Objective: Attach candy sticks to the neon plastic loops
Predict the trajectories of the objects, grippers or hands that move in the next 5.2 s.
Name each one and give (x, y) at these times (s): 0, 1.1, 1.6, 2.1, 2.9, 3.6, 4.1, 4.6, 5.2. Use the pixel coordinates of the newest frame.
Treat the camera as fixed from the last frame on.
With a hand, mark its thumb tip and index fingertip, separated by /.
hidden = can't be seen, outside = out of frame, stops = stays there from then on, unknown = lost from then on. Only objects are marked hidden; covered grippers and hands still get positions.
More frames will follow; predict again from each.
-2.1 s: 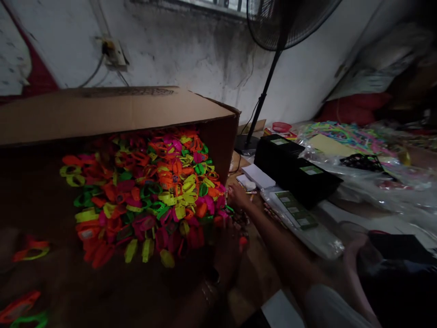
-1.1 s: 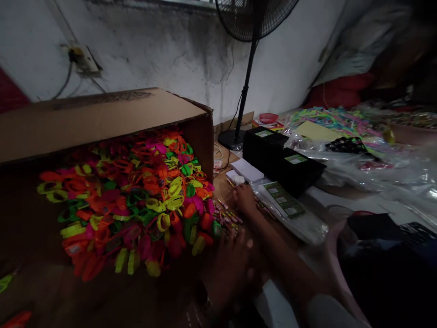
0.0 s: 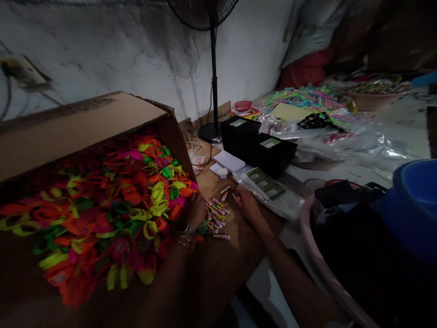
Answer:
green plastic loop: hidden (202, 250) (175, 258) outside outside outside outside hidden hidden
wrapped candy stick: hidden hidden hidden (178, 306) outside outside outside outside outside
left hand: (203, 206)/(208, 202) (193, 259)/(198, 249) (175, 270)/(173, 251) outside outside outside outside outside outside
right hand: (240, 198)/(235, 189) (231, 220)/(227, 211) (224, 243)/(221, 239) (173, 306)/(174, 291) outside outside outside outside outside

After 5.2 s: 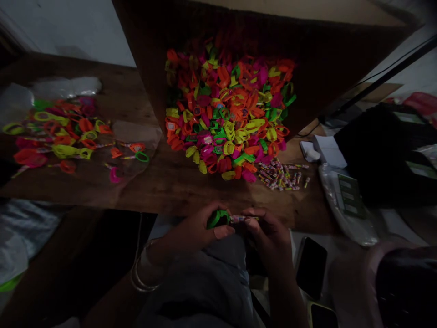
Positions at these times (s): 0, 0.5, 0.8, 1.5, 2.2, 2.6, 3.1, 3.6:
green plastic loop: (218, 219) (214, 215) (203, 208) (80, 168) stops
wrapped candy stick: (242, 219) (236, 214) (223, 207) hidden hidden hidden hidden hidden
yellow plastic loop: hidden hidden hidden hidden (225, 188) (230, 187) (238, 199) (239, 200)
wrapped candy stick: hidden hidden hidden hidden hidden (247, 183) (270, 195) (264, 201)
left hand: (232, 228)/(231, 218) (230, 216)/(224, 217) (209, 198)/(204, 204) unknown
right hand: (245, 218)/(243, 214) (239, 214)/(237, 212) (229, 209)/(229, 199) (280, 178)/(276, 173) (271, 170)/(267, 167) (245, 186)/(241, 182) (274, 200)/(267, 191) (274, 205)/(259, 196)

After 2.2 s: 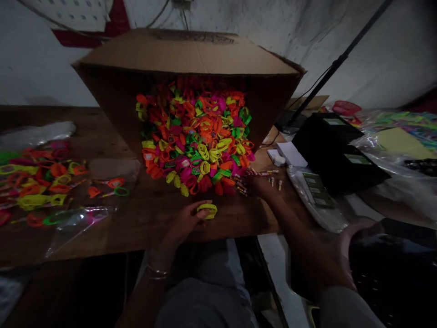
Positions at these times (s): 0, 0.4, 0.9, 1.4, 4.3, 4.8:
yellow plastic loop: (207, 210) (209, 209) (215, 221) (215, 222) hidden hidden
wrapped candy stick: hidden (226, 201) (238, 213) (233, 220) hidden hidden
left hand: (210, 210)/(211, 203) (216, 209)/(210, 203) (226, 221)/(222, 222) (229, 233)/(227, 224) (167, 253)/(164, 238) (187, 184)/(189, 182)
right hand: (249, 183)/(246, 180) (224, 205)/(221, 202) (242, 216)/(236, 209) (240, 222)/(229, 215) unknown

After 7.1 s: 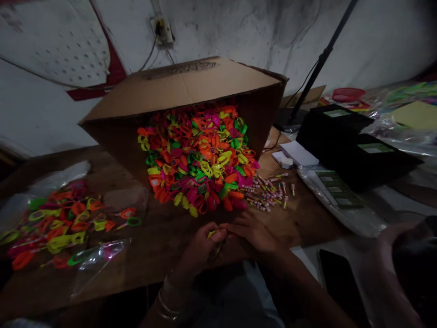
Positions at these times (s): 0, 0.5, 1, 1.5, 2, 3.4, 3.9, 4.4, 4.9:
yellow plastic loop: (215, 239) (111, 218) stops
orange plastic loop: hidden hidden hidden hidden (228, 238) hidden (214, 240) (131, 194) (131, 194)
wrapped candy stick: hidden hidden hidden (257, 232) (247, 224) (252, 231) (218, 229) hidden hidden
pink plastic loop: hidden (244, 206) (244, 206) (244, 206) (244, 206) (244, 206) (244, 206) (244, 206) (239, 216)
right hand: (229, 234)/(215, 226) (256, 233)/(250, 222) (260, 201)/(261, 202) (257, 238)/(254, 229) (249, 231)/(253, 229) (259, 230)/(251, 227) (242, 237)/(236, 223) (264, 217)/(258, 212) (256, 209)/(257, 209)

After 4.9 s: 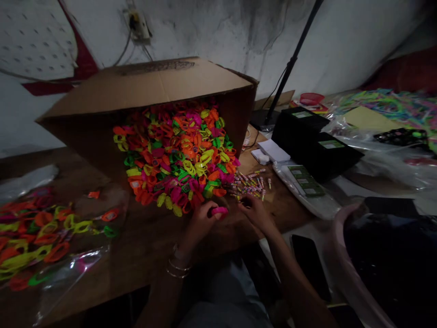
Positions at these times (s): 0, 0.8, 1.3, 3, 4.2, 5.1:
pink plastic loop: (219, 211) (212, 226) (212, 230) (87, 261) stops
wrapped candy stick: (243, 202) (234, 222) (230, 224) hidden hidden hidden
orange plastic loop: (219, 192) (219, 192) (219, 192) (219, 200) (207, 235) (212, 234)
left hand: (221, 211)/(221, 209) (217, 232)/(222, 223) (227, 238)/(222, 234) (220, 202)/(219, 202) (224, 244)/(211, 243) (225, 235)/(218, 239)
right hand: (236, 204)/(237, 203) (232, 227)/(233, 220) (234, 221)/(230, 219) (233, 193)/(235, 192) (221, 229)/(217, 229) (226, 235)/(224, 235)

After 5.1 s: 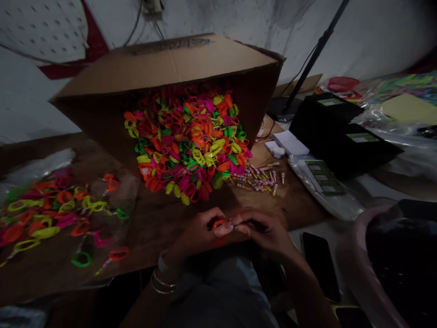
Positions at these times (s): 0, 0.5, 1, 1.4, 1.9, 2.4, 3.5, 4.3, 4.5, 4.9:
orange plastic loop: hidden hidden hidden (212, 193) (210, 191) (222, 197) (228, 205) (247, 225) (225, 227) (107, 179)
wrapped candy stick: hidden hidden hidden (230, 195) (230, 198) (229, 201) (254, 218) (261, 224) (212, 215) (101, 195)
pink plastic loop: hidden hidden hidden (209, 196) (212, 194) (215, 192) hidden (219, 207) stops
right hand: (235, 226)/(232, 226) (234, 227)/(232, 207) unknown

